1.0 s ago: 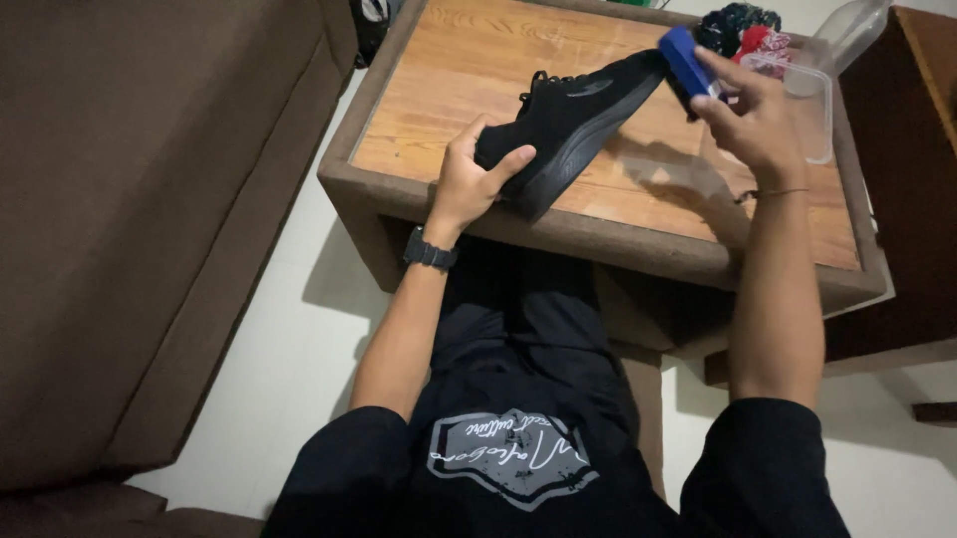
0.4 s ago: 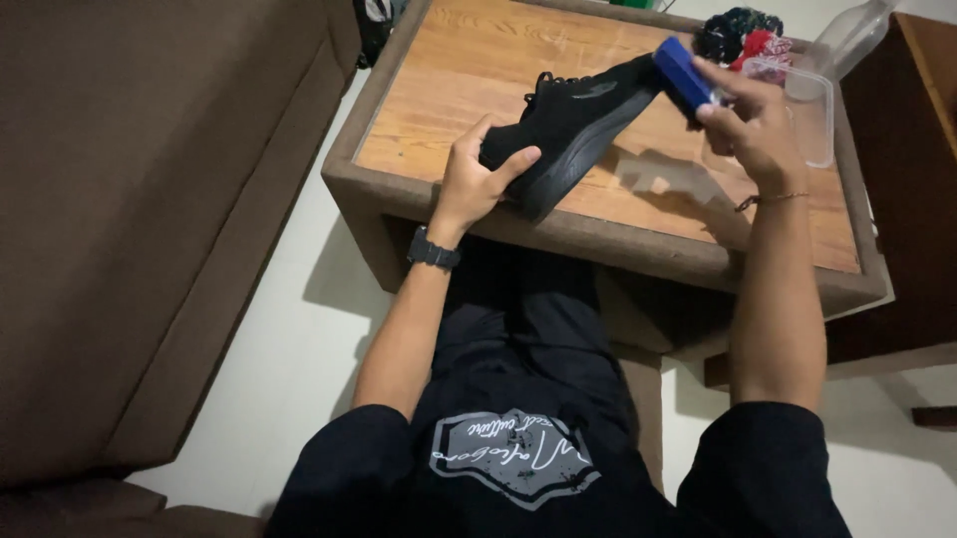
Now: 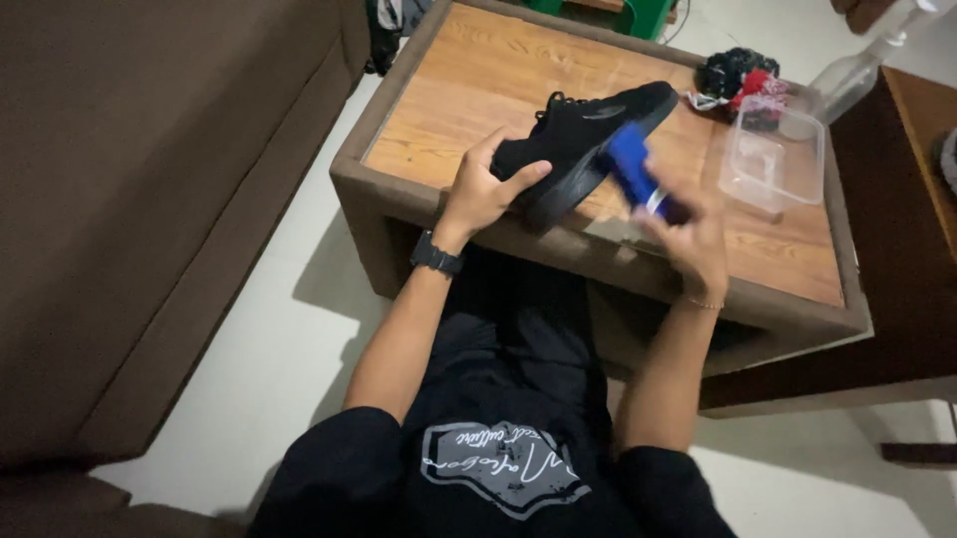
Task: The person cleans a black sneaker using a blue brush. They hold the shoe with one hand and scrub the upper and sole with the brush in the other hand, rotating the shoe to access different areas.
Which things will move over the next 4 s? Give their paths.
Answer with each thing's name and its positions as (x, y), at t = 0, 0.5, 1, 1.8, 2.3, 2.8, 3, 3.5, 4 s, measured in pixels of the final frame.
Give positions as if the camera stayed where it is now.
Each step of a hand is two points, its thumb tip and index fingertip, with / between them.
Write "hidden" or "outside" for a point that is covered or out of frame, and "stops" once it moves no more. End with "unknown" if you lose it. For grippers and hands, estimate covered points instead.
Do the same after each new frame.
blue shoe brush: (639, 175) (633, 191) (635, 177) (635, 185) (628, 194) (620, 191) (611, 216) (619, 205) (629, 200)
right hand: (633, 205)/(654, 160) (628, 220)/(653, 166) (630, 216)/(650, 163) (627, 223)/(648, 160) (625, 234)/(639, 176) (618, 245)/(627, 185) (618, 254)/(621, 200) (611, 250)/(628, 196) (620, 245)/(637, 192)

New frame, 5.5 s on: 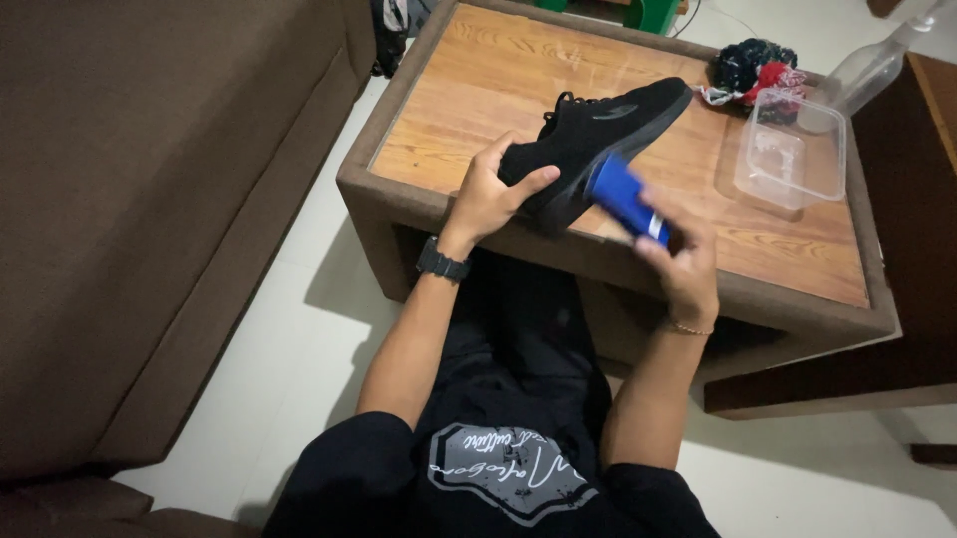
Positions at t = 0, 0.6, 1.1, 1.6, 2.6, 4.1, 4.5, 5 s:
blue shoe brush: (630, 202) (633, 200) (631, 202) (628, 202) (635, 194) (624, 194) (654, 177) (654, 175)
right hand: (624, 251)/(635, 197) (631, 240)/(645, 187) (628, 239)/(644, 184) (628, 247)/(642, 190) (625, 238)/(643, 185) (625, 231)/(643, 177) (641, 217)/(664, 168) (645, 221)/(667, 166)

